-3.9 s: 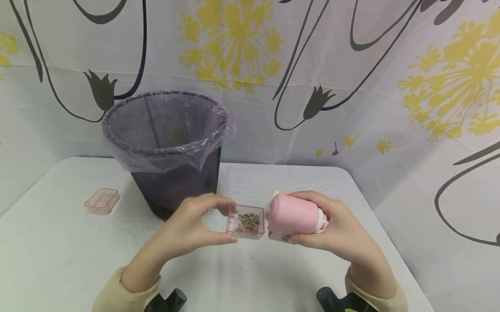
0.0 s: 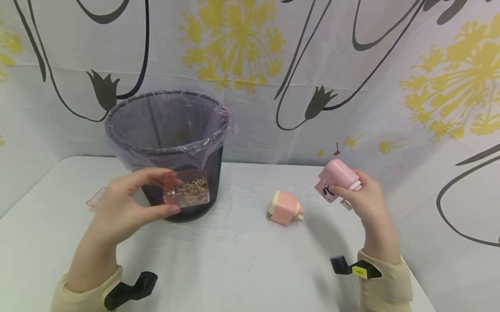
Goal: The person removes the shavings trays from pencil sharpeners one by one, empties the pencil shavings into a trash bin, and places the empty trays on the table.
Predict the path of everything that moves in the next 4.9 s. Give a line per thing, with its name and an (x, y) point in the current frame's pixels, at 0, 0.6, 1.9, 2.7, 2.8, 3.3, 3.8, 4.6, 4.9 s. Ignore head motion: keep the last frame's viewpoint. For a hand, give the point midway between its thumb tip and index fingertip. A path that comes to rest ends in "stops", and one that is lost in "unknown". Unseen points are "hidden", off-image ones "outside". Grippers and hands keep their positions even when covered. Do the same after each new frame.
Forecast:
pink pencil sharpener with white crank: (337, 182) (333, 185) (328, 193) (324, 196) stops
deep clear pink shavings tray: (187, 188) (182, 186) (176, 185) (175, 184) (175, 184) (176, 185) (175, 185) (172, 184) (171, 182)
left hand: (181, 196) (175, 193) (169, 191) (169, 191) (168, 191) (168, 192) (168, 191) (166, 190) (164, 187)
right hand: (342, 180) (340, 183) (334, 192) (332, 196) (332, 196) (331, 197) (334, 192) (337, 181) (340, 176)

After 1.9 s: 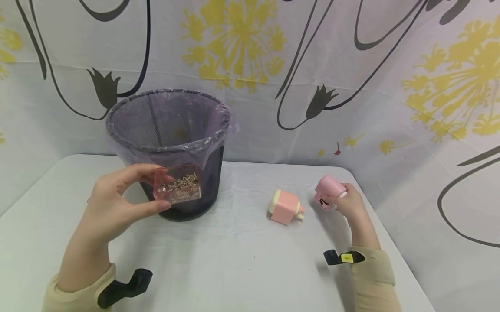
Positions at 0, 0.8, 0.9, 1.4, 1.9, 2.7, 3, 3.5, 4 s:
deep clear pink shavings tray: (177, 184) (176, 183) (176, 183) (177, 184) (176, 184) (173, 183) (172, 181) (168, 178) (163, 171)
left hand: (170, 190) (170, 190) (169, 190) (169, 191) (169, 190) (167, 189) (165, 186) (160, 183) (156, 176)
right hand: (335, 192) (333, 196) (333, 196) (332, 197) (335, 192) (338, 181) (341, 175) (331, 162) (309, 154)

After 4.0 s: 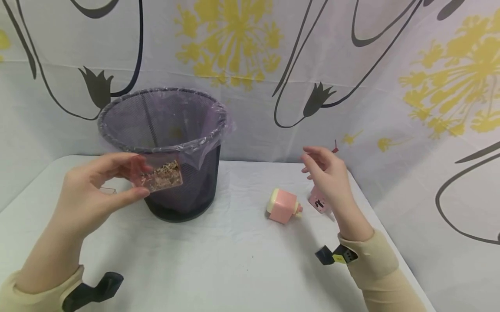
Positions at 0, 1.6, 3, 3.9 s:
deep clear pink shavings tray: (158, 172) hidden (101, 96) (104, 85)
right hand: (307, 153) (252, 122) (225, 123) (223, 123)

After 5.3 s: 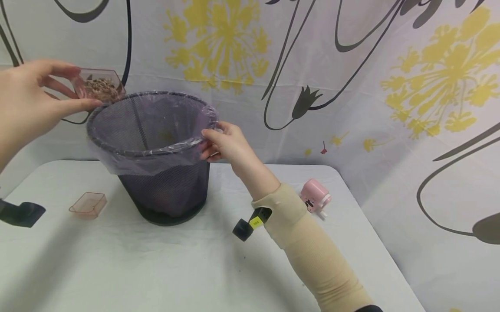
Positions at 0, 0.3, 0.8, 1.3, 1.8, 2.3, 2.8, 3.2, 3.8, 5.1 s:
deep clear pink shavings tray: (98, 87) (99, 89) (100, 91) (100, 92) (104, 93) (107, 92) (109, 92) (110, 91) (113, 91) (114, 92)
left hand: (85, 84) (90, 88) (90, 90) (92, 90) (97, 90) (102, 90) (105, 92) (107, 93) (108, 93) (116, 94)

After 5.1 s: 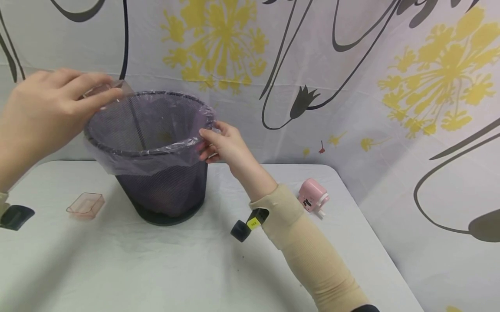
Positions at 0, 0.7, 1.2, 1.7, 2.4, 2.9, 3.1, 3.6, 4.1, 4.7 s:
deep clear pink shavings tray: (111, 92) (112, 92) (111, 90) (107, 98) (99, 102) (108, 96) (102, 104) (101, 104) (101, 99) (92, 97)
left hand: (113, 93) (108, 92) (105, 90) (107, 101) (95, 103) (105, 99) (102, 106) (99, 109) (97, 99) (90, 94)

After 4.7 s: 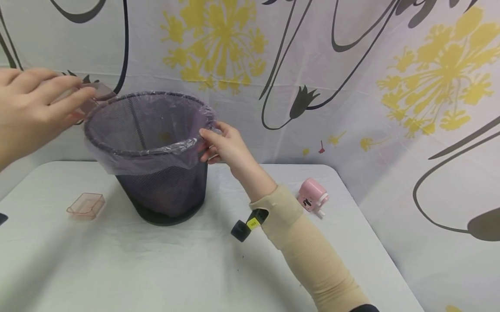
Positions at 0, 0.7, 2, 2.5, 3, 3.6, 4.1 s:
deep clear pink shavings tray: (92, 97) (74, 101) hidden hidden (26, 162) (28, 179) (30, 187)
left hand: (91, 94) (69, 95) unknown

